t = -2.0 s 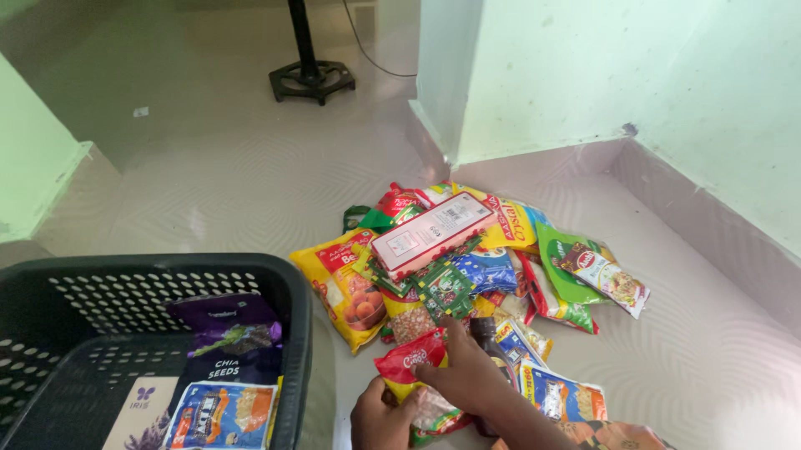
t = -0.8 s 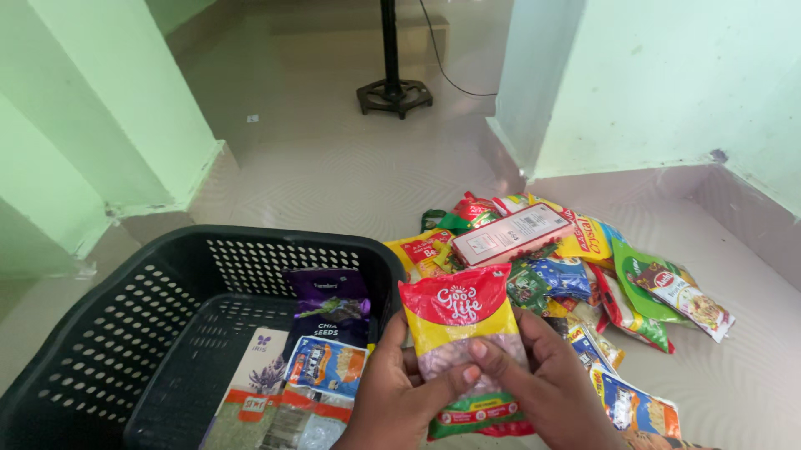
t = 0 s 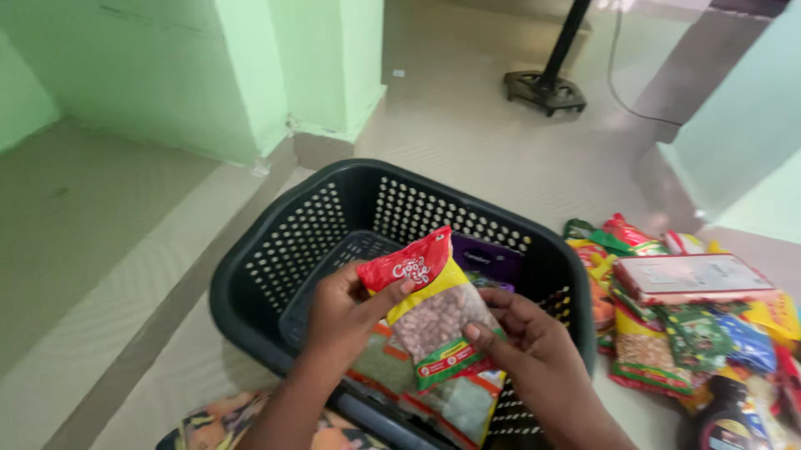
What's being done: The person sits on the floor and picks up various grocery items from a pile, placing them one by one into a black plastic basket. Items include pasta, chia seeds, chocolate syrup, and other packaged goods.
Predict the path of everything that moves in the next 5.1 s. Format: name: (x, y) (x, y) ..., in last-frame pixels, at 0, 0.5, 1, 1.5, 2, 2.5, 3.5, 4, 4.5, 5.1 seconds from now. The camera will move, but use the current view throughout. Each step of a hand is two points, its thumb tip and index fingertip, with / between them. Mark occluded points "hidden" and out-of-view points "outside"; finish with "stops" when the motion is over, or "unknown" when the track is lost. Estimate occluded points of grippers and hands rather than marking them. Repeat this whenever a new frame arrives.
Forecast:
Good Life packet of pinkish peanuts: (428, 312) (359, 295) (350, 325) (342, 337) (316, 313) stops
blue ACT II popcorn packet: (613, 381) (613, 381) (613, 381) (613, 381) (613, 381) (613, 381) outside outside outside (707, 394)
left hand: (408, 284)/(398, 272) (300, 281)/(281, 269) (304, 308)/(285, 300) (340, 288)/(335, 281) (605, 407)/(602, 395) outside outside outside/(720, 446) outside/(711, 418) (710, 429)/(691, 367)
right hand: (469, 329)/(467, 298) (354, 306)/(361, 282) (345, 359)/(344, 333) (386, 362)/(383, 328) (738, 402)/(741, 370) outside/(794, 446) outside outside outside/(750, 435) (686, 431)/(665, 404)

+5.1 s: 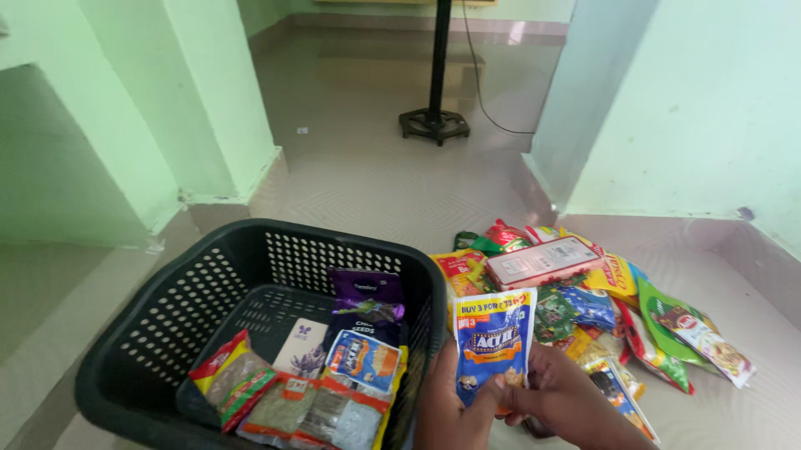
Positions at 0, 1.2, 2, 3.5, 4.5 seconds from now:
blue ACT II popcorn packet: (493, 350) (239, 404) (214, 382) stops
Hershey's chocolate syrup bottle: (558, 391) (558, 391) (558, 391) (565, 397) (541, 410)
left hand: (495, 379)/(481, 331) (215, 325)/(199, 309) (246, 327)/(249, 307) (569, 412)/(562, 371) (558, 440)/(531, 393)
right hand: (494, 386)/(488, 368) (236, 384)/(243, 369) (267, 378)/(271, 361) (601, 365)/(608, 350) (579, 358)/(583, 362)

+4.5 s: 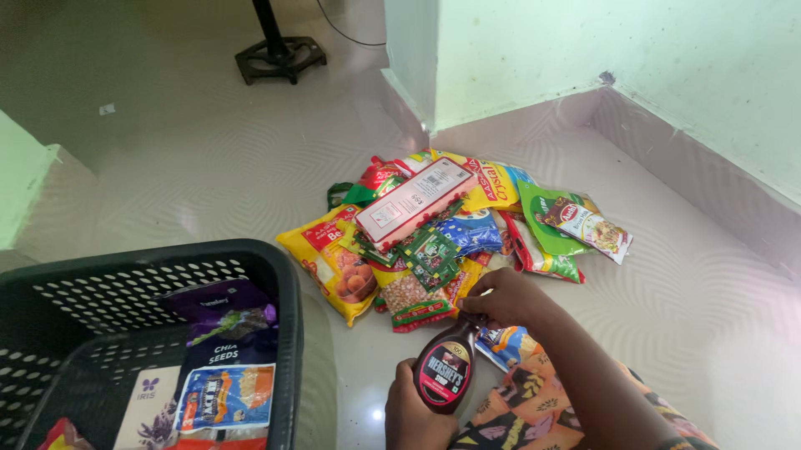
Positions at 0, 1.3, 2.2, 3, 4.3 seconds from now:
Hershey's chocolate syrup bottle: (447, 363) (359, 379) (127, 403) (114, 371) (111, 366)
left hand: (456, 404)/(423, 361) (335, 417)/(322, 366) outside outside outside/(118, 440)
right hand: (464, 304)/(472, 305) (348, 394)/(341, 364) outside/(68, 410) (99, 386)/(118, 349) (274, 362)/(277, 341)

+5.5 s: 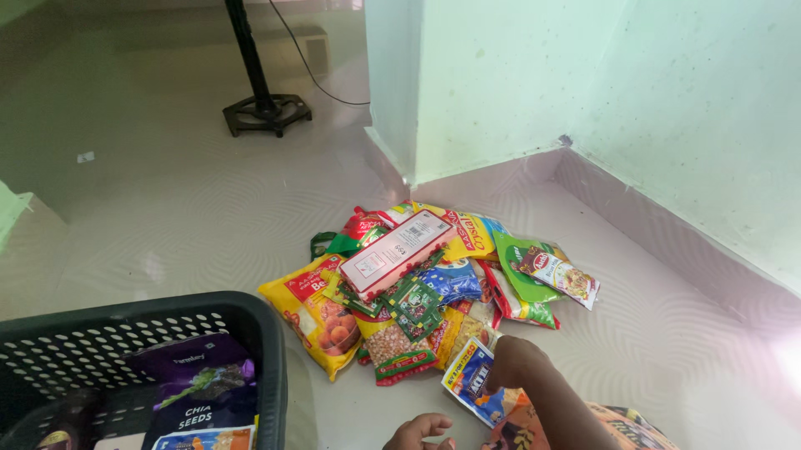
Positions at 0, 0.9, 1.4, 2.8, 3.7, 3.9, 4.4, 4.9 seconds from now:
blue ACT II popcorn packet: (479, 382) (435, 383) (366, 388) (113, 449) outside stops
left hand: (454, 439)/(445, 418) (433, 409)/(423, 398) (382, 406)/(359, 393) outside outside outside outside/(374, 429) (415, 417)/(422, 398)
right hand: (491, 396)/(505, 375) (456, 380)/(453, 367) (412, 414)/(377, 370) outside outside/(256, 418) (372, 387)/(372, 356) (445, 346)/(446, 323) (432, 338)/(433, 308)

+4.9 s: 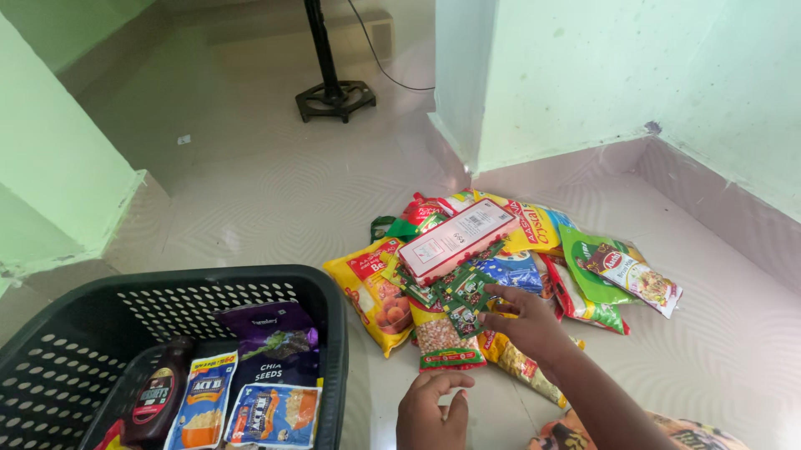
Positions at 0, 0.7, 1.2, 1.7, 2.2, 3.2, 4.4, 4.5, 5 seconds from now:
green Bru coffee sachet strip: (468, 297) (417, 350) (383, 398) outside outside outside stops
green Bru coffee sachet strip: hidden (459, 392) (459, 392) (459, 392) (459, 392) (443, 397) (415, 419) (412, 394) (379, 378)
left hand: (461, 395)/(470, 376) (421, 359)/(415, 341) (374, 408)/(355, 362) outside/(247, 434) outside/(274, 428) outside/(454, 412) (418, 439)/(414, 409) (429, 439)/(424, 409) (362, 403)/(359, 367)
right hand: (482, 319)/(484, 290) (468, 368)/(468, 356) (403, 415)/(397, 387) outside outside (458, 411)/(462, 395) (422, 428)/(433, 407) (425, 412)/(430, 398) (381, 378)/(377, 374)

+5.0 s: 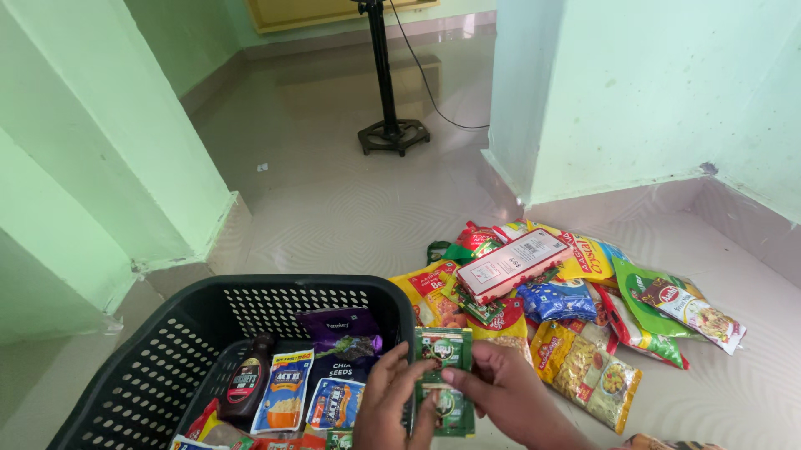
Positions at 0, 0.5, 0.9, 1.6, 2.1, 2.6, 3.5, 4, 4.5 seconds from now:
green Bru coffee sachet strip: (444, 380) (352, 390) (366, 402) (353, 425) (343, 441) stops
Good Life packet of light brown peanuts: (503, 329) (503, 329) (503, 329) (503, 329) (498, 349) (494, 389) (498, 383) (436, 377) (273, 398)
left hand: (429, 401)/(427, 368) (345, 403)/(346, 376) (357, 430)/(351, 398) (452, 398)/(444, 398) (508, 376)/(488, 343) (500, 402)/(481, 382) (517, 425)/(493, 403) (399, 400)/(397, 368) (222, 415)/(214, 376)
right hand: (448, 379)/(443, 376) (409, 418)/(409, 390) (410, 423)/(410, 403) (526, 329)/(529, 322) (534, 354)/(541, 337) (512, 377)/(529, 352) (490, 355)/(488, 351) (439, 377)/(437, 382) (267, 418)/(269, 404)

